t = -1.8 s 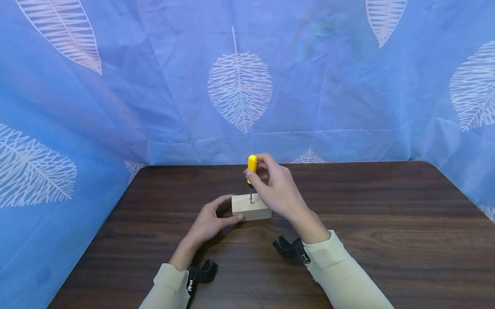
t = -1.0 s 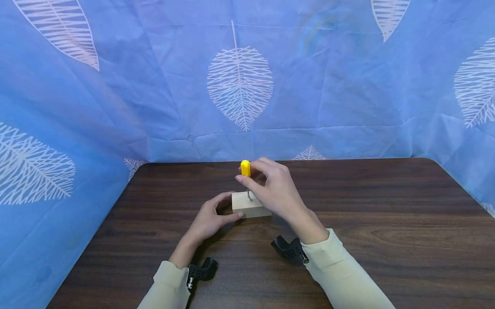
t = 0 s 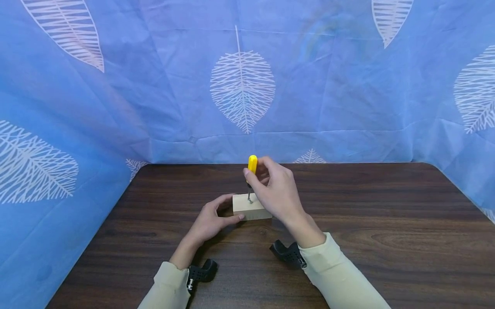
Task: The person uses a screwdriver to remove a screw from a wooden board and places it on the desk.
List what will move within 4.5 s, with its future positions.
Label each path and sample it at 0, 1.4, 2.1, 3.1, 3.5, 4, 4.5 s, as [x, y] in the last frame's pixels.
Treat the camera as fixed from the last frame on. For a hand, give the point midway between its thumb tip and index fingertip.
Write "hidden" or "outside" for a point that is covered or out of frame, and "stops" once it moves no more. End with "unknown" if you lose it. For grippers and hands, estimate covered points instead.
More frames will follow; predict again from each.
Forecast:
yellow-handled screwdriver: [251, 173] [360, 225] stops
small metal screw: [251, 201] [250, 200] [250, 200] [271, 201] [309, 223] stops
right hand: [252, 171] [359, 211] [337, 198] [278, 201] [318, 224] stops

